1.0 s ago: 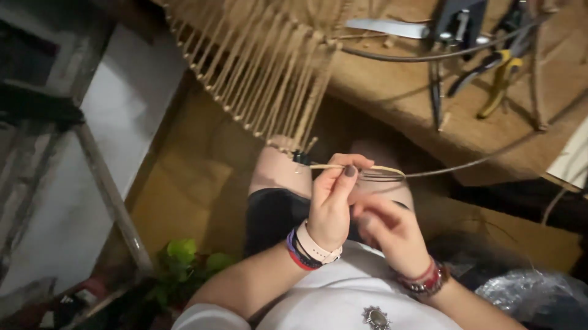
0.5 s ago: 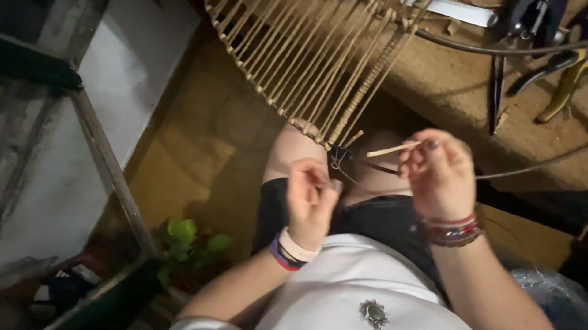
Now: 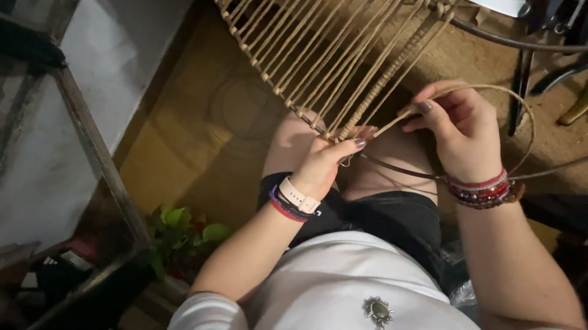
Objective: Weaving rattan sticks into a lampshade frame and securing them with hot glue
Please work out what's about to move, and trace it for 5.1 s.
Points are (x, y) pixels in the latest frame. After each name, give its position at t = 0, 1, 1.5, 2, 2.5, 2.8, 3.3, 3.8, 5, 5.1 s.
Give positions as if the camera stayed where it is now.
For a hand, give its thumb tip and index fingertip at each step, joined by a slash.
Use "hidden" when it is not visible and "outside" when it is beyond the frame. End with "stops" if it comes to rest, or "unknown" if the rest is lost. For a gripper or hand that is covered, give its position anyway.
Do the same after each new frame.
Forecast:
thin rattan strand: (510, 92) (509, 87) (508, 87) (504, 90) (500, 97) (500, 97) (490, 103) (482, 114) (482, 103) (482, 106)
yellow and black pliers: (571, 87) (571, 87) (571, 87) (571, 87) (571, 87) (571, 87) (571, 87) outside (472, 171) (433, 175)
woven rattan lampshade frame: (395, 23) (398, 24) (400, 19) (402, 10) (404, 4) outside (404, 2) (397, 2) outside outside
left hand: (360, 144)/(369, 129) (369, 134)/(371, 125) (372, 132)/(371, 125) (374, 128)/(369, 126) (380, 126)/(372, 129) (382, 124)/(375, 126) (373, 127)/(367, 128) (372, 126)/(366, 127) (360, 129)/(358, 125) (362, 128)/(359, 125)
right hand: (423, 101)/(417, 101) (410, 95)/(406, 103) (410, 94)/(405, 97) (410, 94)/(405, 93) (409, 98)/(403, 95) (409, 99)/(404, 94) (423, 126)/(413, 120) (575, 100)/outside (473, 209)/(464, 171) (450, 210)/(437, 184)

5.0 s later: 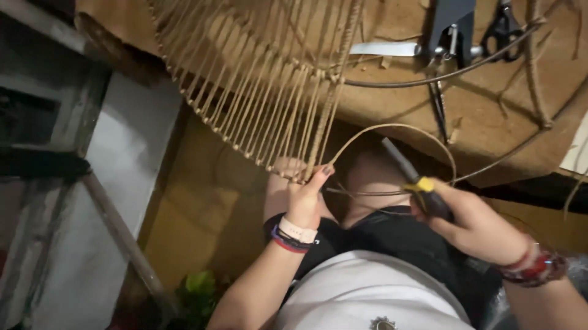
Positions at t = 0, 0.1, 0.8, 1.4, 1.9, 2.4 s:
thin rattan strand: (415, 128) (414, 131) (406, 132) (403, 131) (391, 127) (392, 127)
yellow and black pliers: (421, 186) (398, 196) (373, 189) (372, 189) (371, 176) (373, 178)
woven rattan lampshade frame: (311, 75) (312, 78) (322, 79) (325, 81) stops
left hand: (328, 171)/(325, 169) (327, 171)/(325, 169) (326, 172)/(321, 166) (323, 174)/(325, 169) (302, 176)/(324, 173) (322, 176)/(323, 172)
right hand: (433, 218)/(414, 187) (421, 223)/(403, 202) (399, 217)/(387, 189) (391, 211)/(391, 196) (388, 195)/(382, 175) (396, 195)/(383, 176)

